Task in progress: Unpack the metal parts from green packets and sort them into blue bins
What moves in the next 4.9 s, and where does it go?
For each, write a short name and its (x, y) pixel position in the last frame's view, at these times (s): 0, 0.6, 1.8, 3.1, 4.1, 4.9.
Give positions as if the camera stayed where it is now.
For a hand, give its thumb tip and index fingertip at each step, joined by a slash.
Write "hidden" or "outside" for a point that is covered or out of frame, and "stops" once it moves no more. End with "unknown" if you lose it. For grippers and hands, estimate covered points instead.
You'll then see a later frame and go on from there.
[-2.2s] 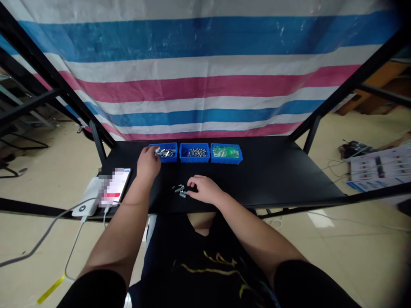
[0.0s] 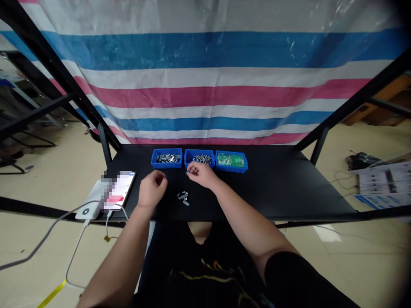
left hand: (164, 177)/(165, 176) (170, 198)/(172, 196) (169, 164)/(169, 159) (186, 193)/(186, 188) (193, 165)/(194, 162) (187, 185)/(191, 184)
right hand: (188, 176)/(189, 173) (188, 206)/(189, 202) (191, 202)/(189, 204) (203, 179)/(201, 180) (217, 180)/(215, 175) (212, 177)/(211, 175)

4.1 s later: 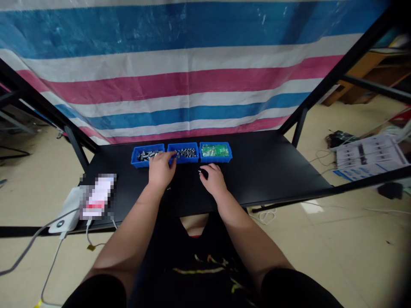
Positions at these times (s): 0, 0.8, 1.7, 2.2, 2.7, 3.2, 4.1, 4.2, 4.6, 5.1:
blue plastic bin: (147, 155) (147, 155) (148, 161) (149, 182) (154, 181) (182, 181) stops
blue plastic bin: (184, 152) (184, 152) (183, 153) (186, 164) (190, 160) (183, 164) stops
left hand: (174, 161)/(176, 158) (172, 182)/(176, 180) (154, 174)/(151, 167) (149, 191)/(135, 178) (157, 188)/(138, 173) (181, 183)/(163, 164) (171, 175)/(162, 159) (172, 175)/(162, 159) (172, 174)/(163, 160) (169, 173)/(161, 161)
right hand: (202, 173)/(200, 168) (197, 170)/(196, 168) (194, 172)/(193, 155) (196, 171)/(196, 167) (199, 168)/(199, 166) (194, 173)/(193, 170) (197, 170)/(199, 155) (196, 171)/(198, 155) (194, 173)/(199, 159) (193, 175)/(198, 162)

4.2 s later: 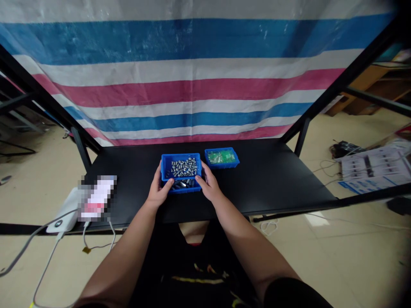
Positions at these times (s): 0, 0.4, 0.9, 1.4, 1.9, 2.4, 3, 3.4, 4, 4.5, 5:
blue plastic bin: (184, 186) (184, 186) (184, 186) (184, 186) (184, 186) (184, 186) (184, 186) (179, 179) (180, 176) stops
blue plastic bin: (182, 167) (182, 167) (181, 167) (182, 167) (181, 171) (183, 165) (187, 166) (193, 164) (200, 150) (180, 149) (182, 148)
left hand: (172, 179)/(163, 162) (172, 178)/(164, 163) (169, 177)/(162, 164) (166, 178)/(164, 167) (163, 181)/(165, 175) (172, 181)/(163, 165) (176, 184)/(172, 174) (169, 178)/(162, 168) (166, 179)/(164, 174) stops
right hand: (196, 176)/(199, 160) (194, 178)/(200, 164) (193, 180)/(199, 167) (200, 174)/(200, 174) (200, 175)/(201, 173) (198, 176)/(205, 162) (192, 180)/(199, 164) (201, 175)/(211, 163) (206, 156)/(210, 151) (192, 145)/(190, 147) (193, 145)/(191, 140)

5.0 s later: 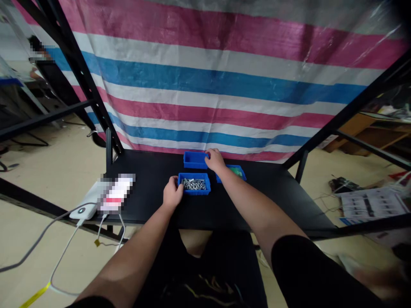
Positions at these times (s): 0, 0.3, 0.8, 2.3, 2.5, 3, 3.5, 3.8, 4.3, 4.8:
blue plastic bin: (194, 184) (194, 183) (191, 178) (196, 177) (197, 177) (197, 176) stops
left hand: (180, 185)/(179, 179) (180, 182)/(180, 176) (179, 178)/(175, 171) (204, 210)/(220, 206) (204, 209)/(221, 204) (206, 206)/(219, 201) (207, 204)/(218, 196) (206, 201)/(215, 199) (205, 197)/(206, 197) (205, 196)/(202, 194)
right hand: (207, 159)/(205, 154) (202, 182)/(207, 174) (202, 179)/(204, 169) (208, 176)/(209, 170) (209, 176)/(210, 171) (209, 176)/(210, 171) (210, 176)/(209, 172) (211, 175)/(210, 173) (211, 176)/(210, 175) (210, 176)/(212, 170)

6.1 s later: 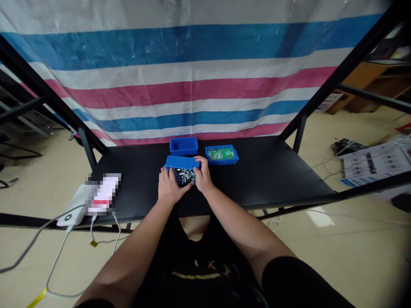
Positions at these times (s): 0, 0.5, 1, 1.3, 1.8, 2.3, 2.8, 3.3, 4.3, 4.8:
blue plastic bin: (183, 163) (178, 164) (175, 169) (176, 168) (180, 165) (186, 162) (190, 163) (178, 160) (161, 155) (161, 155)
left hand: (191, 184)/(171, 167) (191, 183)/(171, 166) (191, 182)/(172, 167) (190, 182)/(173, 167) (190, 182)/(177, 167) (185, 179)/(174, 164) (171, 168)/(164, 156) unknown
right hand: (196, 167)/(196, 161) (191, 170)/(196, 157) (188, 171)/(192, 158) (189, 169)/(193, 158) (191, 167)/(195, 155) (193, 166)/(197, 154) (192, 171)/(194, 157) (200, 163)/(203, 160) (218, 161)/(219, 158) (220, 161)/(222, 158)

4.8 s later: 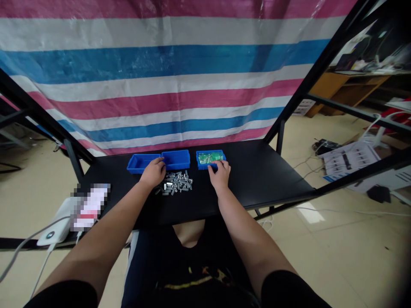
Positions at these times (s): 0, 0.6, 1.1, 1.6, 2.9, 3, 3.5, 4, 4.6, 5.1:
blue plastic bin: (176, 160) (177, 164) (178, 168) (178, 170) (176, 160) stops
blue bin of green packets: (211, 159) (207, 161) (207, 163) (208, 164) (207, 160) (207, 160) (206, 160) (215, 168) stops
left hand: (166, 167)/(168, 165) (170, 172)/(170, 172) (169, 177)/(170, 176) (169, 180)/(169, 179) (166, 160)/(167, 161) (166, 161)/(167, 159) (170, 201)/(165, 185) (174, 198)/(165, 180) (164, 174)/(161, 166) (163, 178)/(163, 172)
right hand: (210, 166)/(211, 163) (205, 168)/(207, 165) (205, 169)/(208, 168) (206, 169)/(209, 170) (210, 168)/(212, 165) (215, 167)/(217, 165) (218, 162)/(220, 165) (229, 169)/(232, 174) stops

